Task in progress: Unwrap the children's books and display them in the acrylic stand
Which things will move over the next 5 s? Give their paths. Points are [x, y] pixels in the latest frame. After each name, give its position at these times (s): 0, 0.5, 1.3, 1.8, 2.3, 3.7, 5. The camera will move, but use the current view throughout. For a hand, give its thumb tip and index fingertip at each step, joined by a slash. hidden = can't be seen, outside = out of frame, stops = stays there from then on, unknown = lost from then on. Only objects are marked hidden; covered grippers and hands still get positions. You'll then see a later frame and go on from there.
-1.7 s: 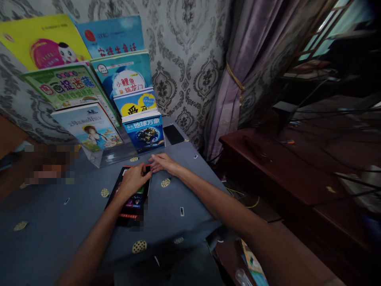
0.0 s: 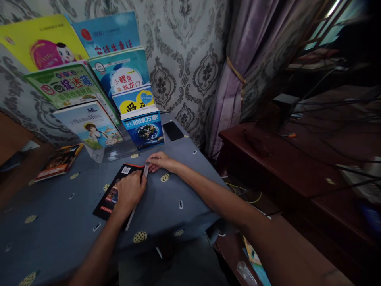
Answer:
red and black landmarks book (名胜典故): [121, 196] [122, 196] [120, 183] [112, 187] [124, 188] [108, 157] [102, 146]
left hand: [144, 174]/[142, 176] [137, 175]/[136, 172] [103, 166]/[106, 165] [84, 197]/[90, 179] [108, 186]/[114, 181] [98, 169]/[100, 161] [86, 147]/[86, 145]
right hand: [145, 162]/[147, 163] [143, 169]/[146, 164] [133, 171]/[135, 168] [137, 172]/[128, 170] [142, 168]/[132, 165] [122, 155]/[118, 149] [118, 142]/[114, 139]

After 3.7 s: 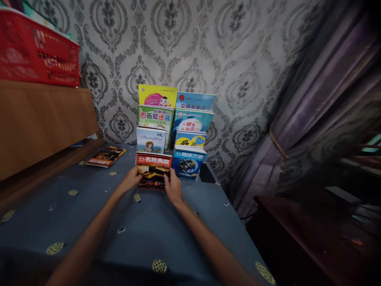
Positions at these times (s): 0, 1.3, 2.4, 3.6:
red and black landmarks book (名胜典故): [154, 171] [150, 160] stops
left hand: [140, 176]/[144, 170] [138, 155]/[139, 153] [139, 152]/[138, 150] [136, 150]/[133, 144]
right hand: [166, 174]/[164, 168] [162, 161]/[159, 157] [162, 166]/[161, 165] [165, 161]/[165, 157]

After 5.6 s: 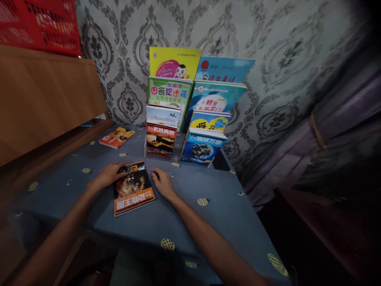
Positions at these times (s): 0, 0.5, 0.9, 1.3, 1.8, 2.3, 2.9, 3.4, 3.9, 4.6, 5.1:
animal book with lion cover (动物王国): hidden [164, 193] [168, 194] [172, 196] [175, 198] [175, 197] [164, 198] [164, 192] [165, 192] [165, 194] [163, 195]
right hand: [154, 174]/[149, 172] [182, 174]/[178, 171] [188, 174]/[184, 172] [199, 176]/[195, 172] [194, 178]/[190, 173] [195, 175]/[190, 172] [192, 176]/[188, 179] [193, 175]/[190, 178] [193, 175]/[191, 179] [189, 182]/[188, 188] [183, 184]/[178, 183]

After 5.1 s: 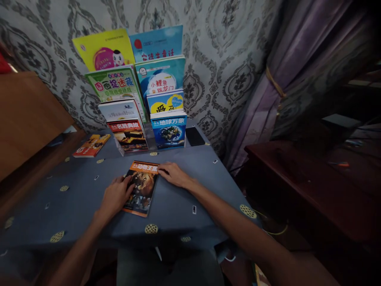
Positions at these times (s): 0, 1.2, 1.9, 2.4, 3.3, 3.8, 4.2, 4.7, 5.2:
animal book with lion cover (动物王国): [140, 188] [147, 178] [147, 178] [145, 178] [146, 177] [146, 177] [147, 179] [137, 171] [129, 164]
left hand: [132, 184]/[132, 178] [157, 199]/[157, 192] [155, 198]/[157, 193] [157, 203]/[157, 197] [139, 180]/[142, 172] [137, 175]/[135, 165] [135, 163]/[135, 162] [116, 151]/[127, 152] [102, 153]/[119, 155]
right hand: [158, 171]/[155, 171] [156, 168]/[153, 166] [156, 173]/[153, 168] [147, 179]/[148, 170] [145, 172]/[147, 163] [148, 165]/[150, 158] [150, 165]/[151, 159] [145, 160]/[144, 158] [138, 167]/[140, 168]

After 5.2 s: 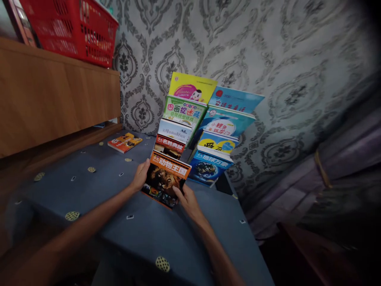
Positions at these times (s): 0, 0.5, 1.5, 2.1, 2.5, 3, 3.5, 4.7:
animal book with lion cover (动物王国): [166, 180] [170, 156] [169, 153] stops
left hand: [150, 158]/[158, 166] [158, 141]/[152, 148] [156, 140]/[156, 146] stops
right hand: [173, 187]/[171, 188] [182, 163]/[180, 154] [183, 155]/[180, 152] [183, 160]/[180, 156] [180, 161]/[178, 153] [180, 162]/[178, 158] [181, 160]/[177, 158] [180, 159]/[180, 151]

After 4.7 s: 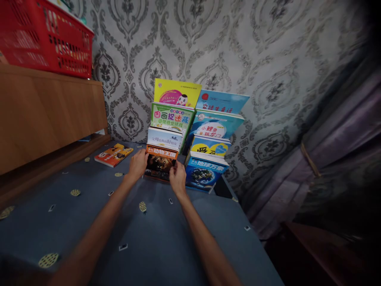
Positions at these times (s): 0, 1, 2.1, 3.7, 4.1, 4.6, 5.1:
orange and yellow storybook: [114, 155] [114, 155] [114, 155] [111, 186] [159, 245] [164, 251] [163, 249]
left hand: [147, 153]/[148, 155] [147, 153]/[146, 153] [144, 163]/[142, 149] [90, 207]/[112, 192] [122, 259]/[146, 252] [119, 258]/[151, 247] [138, 265]/[152, 242]
right hand: [173, 168]/[173, 159] [174, 167]/[174, 158] [182, 157]/[180, 149] [123, 209]/[118, 209] [110, 230]/[108, 222] [146, 226]/[143, 208] [178, 244]/[175, 224]

